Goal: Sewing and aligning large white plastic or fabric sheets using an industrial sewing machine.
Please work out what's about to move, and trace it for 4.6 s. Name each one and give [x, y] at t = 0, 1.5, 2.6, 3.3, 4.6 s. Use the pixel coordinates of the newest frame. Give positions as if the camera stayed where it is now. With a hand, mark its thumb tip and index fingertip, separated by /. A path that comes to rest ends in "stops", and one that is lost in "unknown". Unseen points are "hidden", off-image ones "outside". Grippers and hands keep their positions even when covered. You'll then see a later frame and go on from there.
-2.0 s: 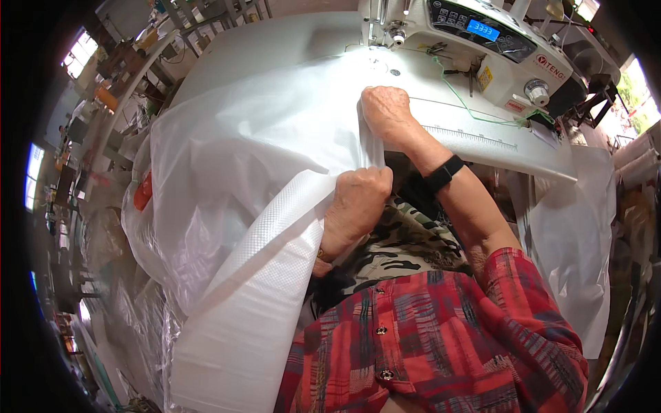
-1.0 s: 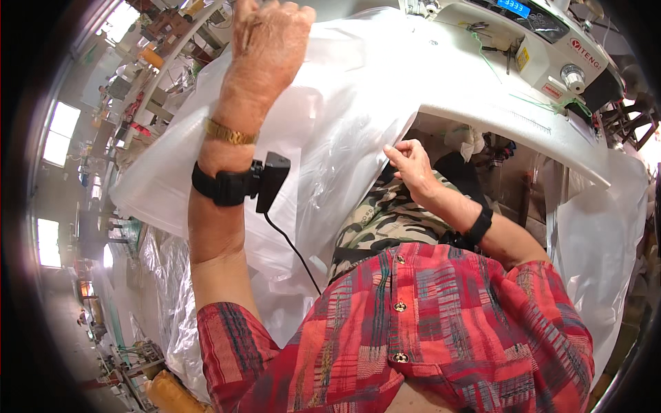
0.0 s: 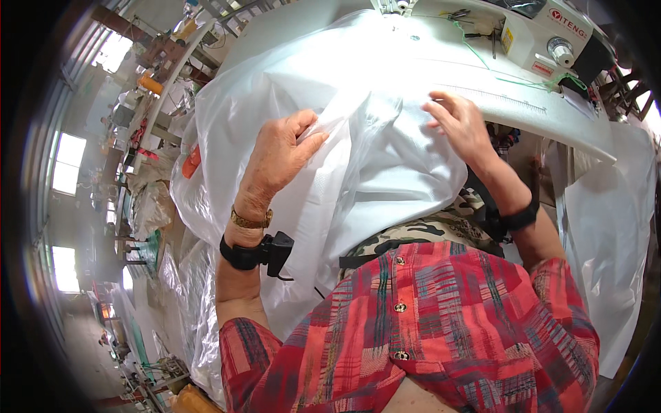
large white woven plastic sheet with clear liner: [325, 129] [319, 146] [318, 147] [317, 152] [312, 114]
left hand: [322, 134]/[313, 134] [375, 173]/[355, 173] [377, 165]/[379, 172] [375, 169]/[370, 177] [358, 169]/[350, 174]
right hand: [427, 107]/[433, 105] [381, 216]/[382, 222] [376, 225]/[378, 224] [401, 177]/[407, 170] [379, 138]/[379, 136]

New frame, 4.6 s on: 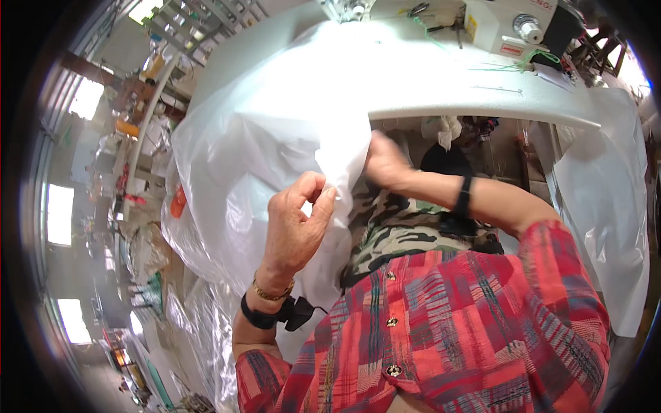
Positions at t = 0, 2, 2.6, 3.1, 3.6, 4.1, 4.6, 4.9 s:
large white woven plastic sheet with clear liner: [284, 139] [276, 164] [278, 162] [278, 165] [278, 157] [275, 160] [276, 157] [265, 163]
left hand: [338, 191]/[331, 198] [400, 199]/[394, 201] [395, 180]/[388, 184] [394, 169]/[387, 171] [383, 140]/[377, 143] [388, 133]/[382, 138] [379, 116]/[372, 119] [370, 136]/[355, 117]
right hand: [357, 151]/[356, 149] [370, 60]/[372, 59] [363, 59]/[364, 59] [373, 62]/[374, 62] [365, 51]/[369, 47] [372, 69]/[377, 71] [363, 59]/[368, 58] [371, 66]/[376, 64]

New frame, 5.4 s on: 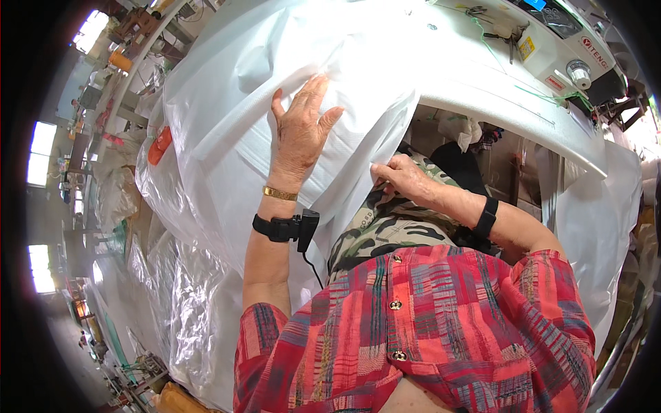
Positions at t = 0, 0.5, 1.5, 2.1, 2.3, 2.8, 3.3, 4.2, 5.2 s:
large white woven plastic sheet with clear liner: [289, 119] [309, 129] [336, 153] [321, 168] [322, 175] [318, 181] [316, 179] [315, 181] [320, 113]
left hand: [342, 109]/[326, 80] [376, 127]/[341, 82] [255, 73]/[234, 70] [360, 245]/[357, 241] [361, 241]/[359, 237] [355, 235]/[345, 241] [353, 223]/[342, 237] [345, 222]/[341, 231] [377, 248]/[367, 252]
right hand: [370, 172]/[373, 180] [463, 183]/[462, 193] [328, 240]/[314, 237] [366, 301]/[375, 295] [361, 297]/[365, 292] [365, 298]/[364, 285] [367, 285]/[372, 270] [370, 232]/[372, 248] [409, 121]/[411, 123]

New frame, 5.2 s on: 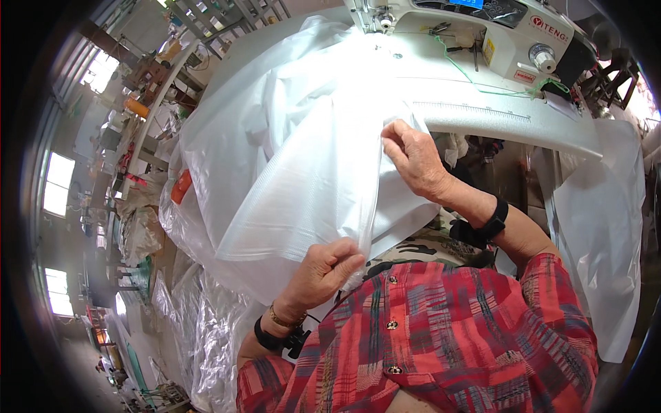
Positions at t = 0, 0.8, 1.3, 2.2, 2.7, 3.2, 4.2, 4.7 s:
large white woven plastic sheet with clear liner: [305, 150] [304, 169] [309, 192] [296, 211] [283, 189] [271, 155] [291, 174] [292, 176]
left hand: [361, 258]/[354, 264] [363, 263]/[358, 268] [342, 249]/[339, 252] [363, 257]/[363, 258] [322, 254]/[321, 258] [338, 259]/[335, 260] [410, 273]/[404, 266] [414, 265]/[407, 258]
right hand: [384, 146]/[388, 147] [437, 157]/[448, 144] [410, 220]/[403, 223] [374, 277]/[372, 273] [380, 184]/[380, 184] [323, 202]/[314, 189] [385, 59]/[389, 57] [394, 93]/[395, 91]

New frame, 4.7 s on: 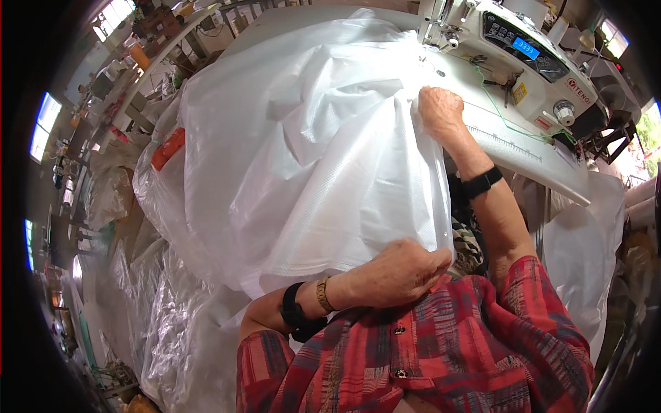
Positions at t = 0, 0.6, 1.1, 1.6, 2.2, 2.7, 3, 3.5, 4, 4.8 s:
large white woven plastic sheet with clear liner: [315, 165] [313, 151] [312, 149] [314, 143] [314, 129] [310, 138] [307, 132] [302, 129] stops
left hand: [441, 276]/[435, 268] [428, 224]/[421, 220] [440, 210]/[432, 215] [437, 215]/[431, 215] [424, 184]/[419, 181] [438, 174]/[430, 178] [441, 177]/[432, 180] [428, 137]/[419, 142] [425, 127]/[417, 137] [421, 121]/[425, 122]
right hand: [428, 107]/[429, 106] [420, 81]/[421, 83] [419, 66]/[426, 65] [432, 114]/[430, 111] [420, 100]/[420, 99] [429, 104]/[428, 99] [428, 112]/[426, 111] [423, 85]/[422, 85] [422, 96]/[422, 97] [421, 101]/[426, 104]

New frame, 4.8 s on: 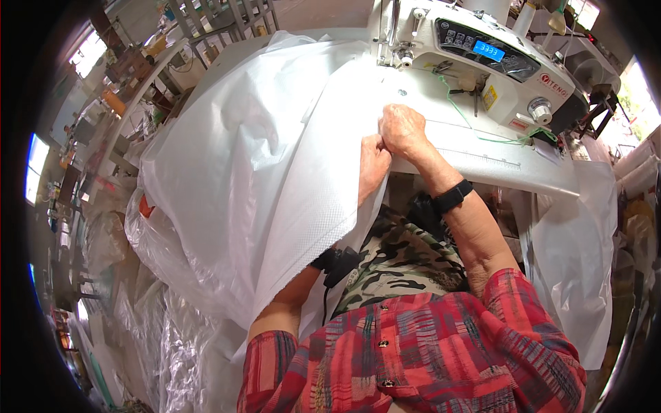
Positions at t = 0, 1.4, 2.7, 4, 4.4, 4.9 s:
large white woven plastic sheet with clear liner: [266, 170] [273, 167] [269, 185] [275, 176] [286, 158] [282, 160]
left hand: [384, 148]/[389, 148] [359, 139]/[340, 121] [370, 142]/[369, 126] [350, 138]/[355, 134] [334, 129]/[336, 133] [330, 101]/[330, 106]
right hand: [384, 125]/[391, 126] [395, 135]/[395, 130] [391, 128]/[394, 129] [392, 152]/[391, 148] [385, 151]/[382, 149] [371, 121]/[371, 122]

